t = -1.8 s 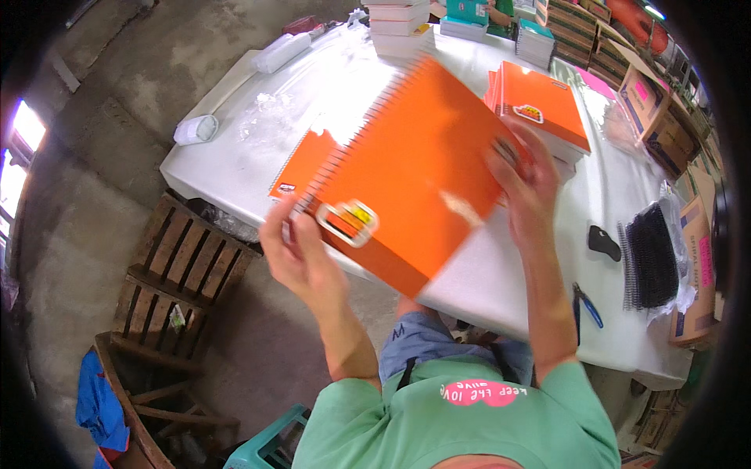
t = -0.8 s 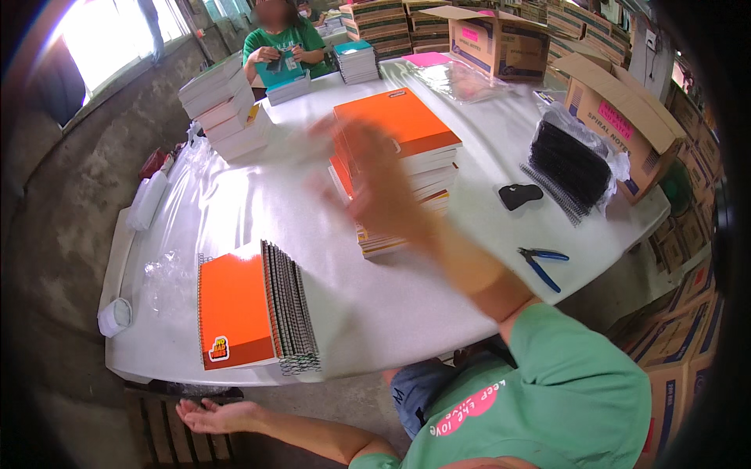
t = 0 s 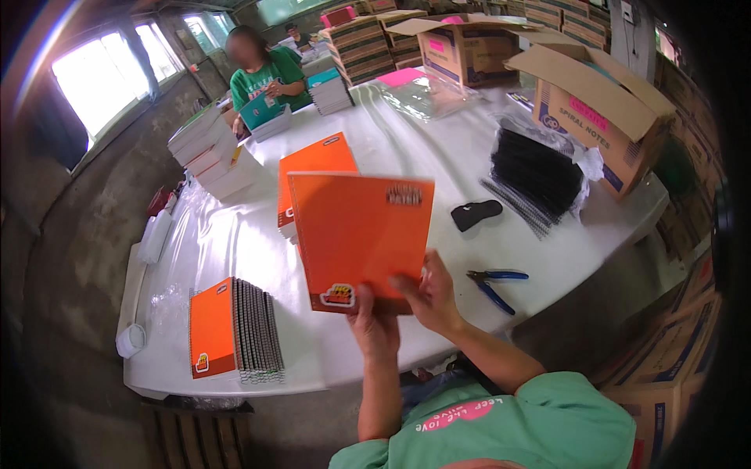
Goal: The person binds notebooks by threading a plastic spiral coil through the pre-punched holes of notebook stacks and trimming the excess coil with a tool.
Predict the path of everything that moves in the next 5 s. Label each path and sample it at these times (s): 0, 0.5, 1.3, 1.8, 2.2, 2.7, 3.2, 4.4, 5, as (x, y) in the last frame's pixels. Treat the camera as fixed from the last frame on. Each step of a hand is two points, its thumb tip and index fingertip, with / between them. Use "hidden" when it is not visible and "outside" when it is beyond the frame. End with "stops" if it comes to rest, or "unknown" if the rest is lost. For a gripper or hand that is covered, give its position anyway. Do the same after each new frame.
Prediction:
orange notebook: (360, 240) (394, 328) (397, 321) (392, 320) (395, 310) (395, 311) (391, 310) (396, 311) (389, 310)
black rubber pad: (475, 215) (475, 215) (475, 215) (475, 215) (475, 215) (475, 215) (475, 215) (466, 198) (480, 296)
black spiral coil: hidden hidden hidden hidden (493, 175) (491, 270) (485, 280) (486, 283) (453, 299)
left hand: (364, 286)/(353, 267) (372, 337)/(354, 320) (441, 309)/(437, 301) (431, 304)/(431, 297) (435, 295)/(433, 282) (441, 297)/(434, 285) (437, 295)/(432, 282) (451, 297)/(429, 296) (455, 302)/(415, 277)
right hand: (393, 280)/(403, 250) (427, 326)/(421, 309) (497, 196)/(499, 191) (504, 165)/(498, 160) (499, 174)/(481, 162) (479, 273)/(469, 267) (474, 287)/(463, 281) (477, 205)/(470, 196) (485, 285)/(472, 284)

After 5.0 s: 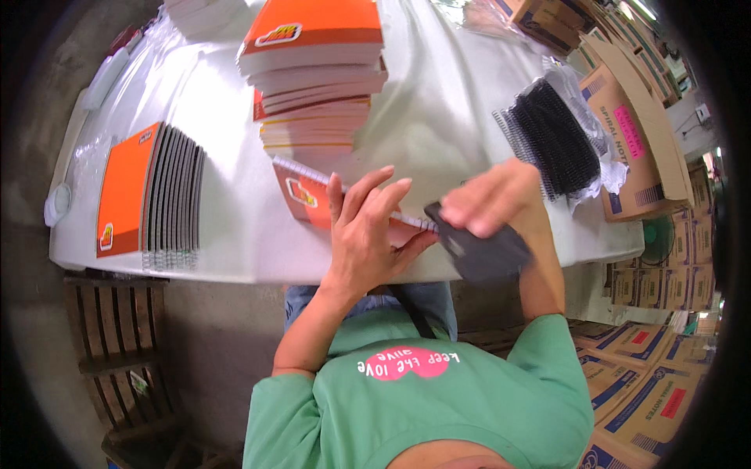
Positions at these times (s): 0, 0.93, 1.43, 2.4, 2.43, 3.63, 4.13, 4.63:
orange notebook: (350, 211) (385, 208) (364, 211) (377, 227) (379, 228) (392, 229) (386, 230) (362, 208)
black rubber pad: (481, 246) (446, 174) (448, 184) (426, 216) (421, 207) (413, 172) (323, 213) (392, 150)
black spiral coil: (440, 231) (486, 213) (489, 199) (473, 249) (474, 247) (439, 226) (411, 222) (366, 182)
left hand: (434, 232)/(404, 183) (389, 204)/(346, 192) (401, 201)/(363, 198) (382, 227)/(368, 207) (385, 227)/(368, 209) (381, 215)/(324, 179) (371, 210)/(301, 169) (301, 199)/(293, 199)
right hand: (485, 233)/(478, 226) (464, 179)/(463, 171) (452, 214)/(473, 182) (440, 221)/(431, 209) (450, 224)/(442, 212) (408, 182)/(382, 160) (372, 198)/(339, 183) (472, 225)/(489, 189)

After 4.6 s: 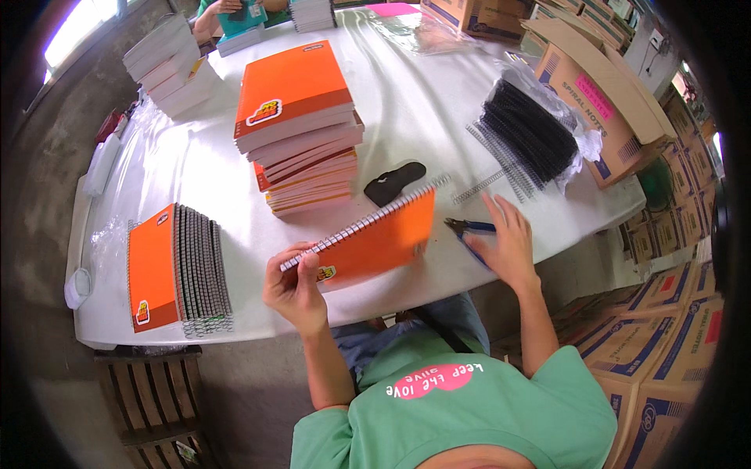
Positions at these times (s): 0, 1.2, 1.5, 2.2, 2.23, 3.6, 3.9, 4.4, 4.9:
orange notebook: (370, 244) (381, 225) (355, 243) (189, 375) (188, 376) (163, 260) (150, 264) stops
orange notebook: (291, 86) (291, 86) (291, 86) (291, 86) (291, 86) (291, 86) (291, 86) (344, 63) (335, 216)
blue-handled cutting pliers: (471, 233) (398, 307) (416, 298) hidden hidden (461, 254) stops
black spiral coil: (368, 220) (384, 205) (351, 212) (197, 339) (197, 340) (199, 251) (175, 264) stops
left hand: (316, 247)/(309, 249) (359, 265)/(353, 249) (304, 274)/(273, 259) (173, 381)/(131, 373) (174, 379)/(130, 372) (133, 315)/(138, 305) (131, 350)/(132, 340) (219, 311)/(178, 299) (279, 259)/(259, 245)
right hand: (473, 234)/(480, 197) (401, 324)/(385, 282) (416, 309)/(404, 273) (245, 337)/(199, 203) (232, 353)/(167, 272) (175, 175)/(176, 190) (161, 200)/(151, 173) (367, 66)/(386, 54) (425, 236)/(442, 175)

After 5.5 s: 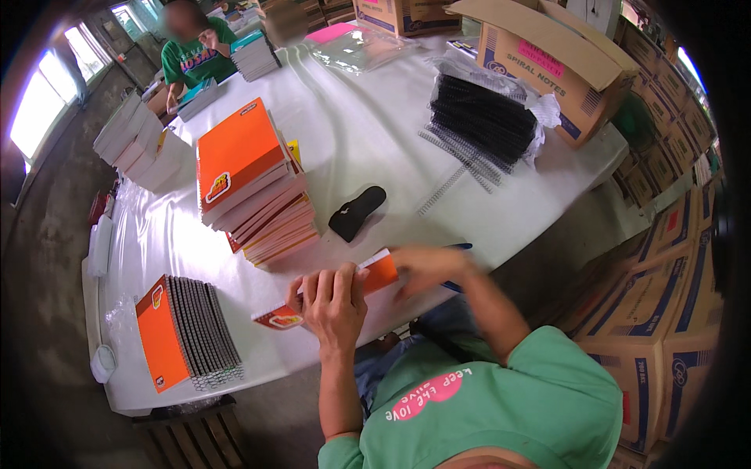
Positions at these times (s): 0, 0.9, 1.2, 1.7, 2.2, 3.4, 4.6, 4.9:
orange notebook: (329, 293) (320, 294) (317, 295) (318, 293) (319, 293) (309, 292) (315, 295) (319, 297)
black spiral coil: hidden (414, 141) (394, 154) (412, 175) (422, 195) (376, 223) (395, 237) (422, 249)
left hand: (362, 274)/(342, 266) (363, 270)/(349, 252) (358, 268)/(345, 251) (362, 268)/(347, 251) (361, 269)/(347, 252) (346, 262)/(321, 247) (355, 274)/(340, 261) (361, 278)/(342, 266)
right hand: (390, 285)/(376, 261) (440, 103)/(440, 89) (429, 132)/(430, 123) (435, 141)/(432, 123) (423, 192)/(397, 178) (366, 242)/(356, 223) (367, 207)/(347, 199) (373, 201)/(356, 199)

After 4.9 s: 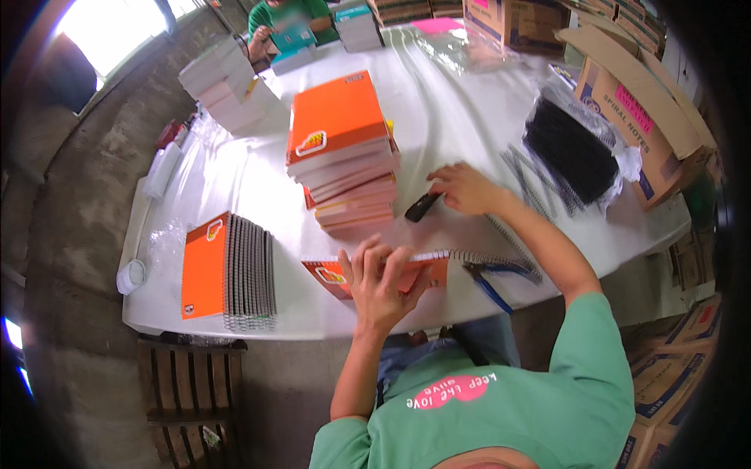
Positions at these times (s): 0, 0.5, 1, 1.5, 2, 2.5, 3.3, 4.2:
orange notebook: (375, 276) (374, 278) (377, 286) (413, 280) (413, 290) (407, 300) (410, 282) (394, 245)
black rubber pad: (425, 204) (484, 232) (433, 268) (414, 235) (409, 263) (362, 282) (414, 226) (420, 214)
blue-handled cutting pliers: (490, 280) (490, 280) (490, 280) (490, 280) (490, 280) (490, 280) (490, 280) (403, 299)
black spiral coil: (487, 259) (492, 267) (468, 285) (463, 268) (452, 277) (436, 289) (418, 261) (383, 230)
left hand: (423, 269)/(409, 253) (434, 276)/(408, 260) (387, 283)/(352, 273) (415, 285)/(375, 277) (405, 280)/(349, 265) (396, 283)/(334, 256) (341, 255)/(342, 264) (378, 273)/(358, 263)
right hand: (451, 200)/(436, 193) (454, 249)/(435, 241) (438, 254)/(415, 249) (431, 252)/(409, 247) (413, 250)/(386, 245) (390, 265)/(363, 268) (446, 233)/(434, 204) (407, 316)/(392, 289)

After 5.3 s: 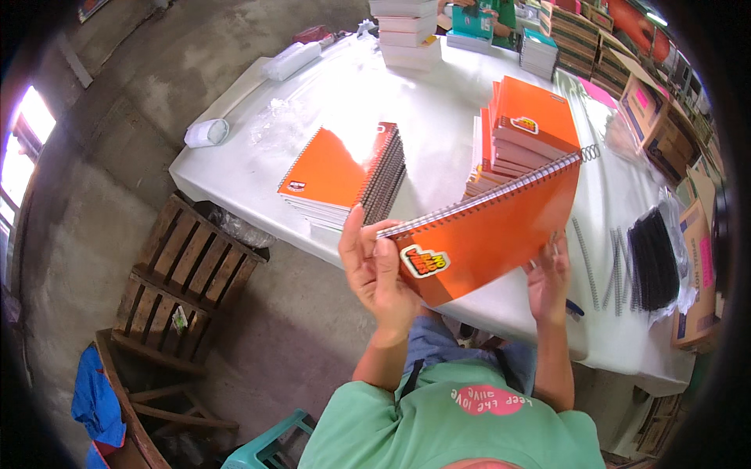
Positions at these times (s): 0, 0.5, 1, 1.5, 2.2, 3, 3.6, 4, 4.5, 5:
orange notebook: (487, 232) (338, 163) (341, 162) (338, 155) stops
orange notebook: (536, 113) (536, 113) (536, 113) (539, 119) (457, 252) (493, 267) (496, 265) (500, 269) (500, 271) (498, 275)
black spiral coil: (493, 193) (304, 149) stops
black spiral coil: (586, 261) (586, 261) (586, 261) (586, 261) (586, 261) (586, 261) (588, 273) (588, 288) (588, 286) (593, 282)
left hand: (375, 243)/(349, 210) (277, 182)/(276, 174) (275, 189)/(285, 176) (237, 279)/(214, 263) (451, 252)/(445, 232) (544, 269)/(539, 250) (543, 272)/(548, 262) (549, 279)/(555, 263) (550, 281)/(556, 268) (552, 285)/(553, 272)
right hand: (545, 245)/(550, 216) (381, 128)/(390, 108) (382, 127)/(383, 118) (566, 114)/(583, 115) (546, 290)/(568, 260) (523, 300)/(525, 283) (585, 267)/(583, 252) (586, 288)/(582, 276) (587, 284)/(582, 274) (593, 278)/(589, 267)

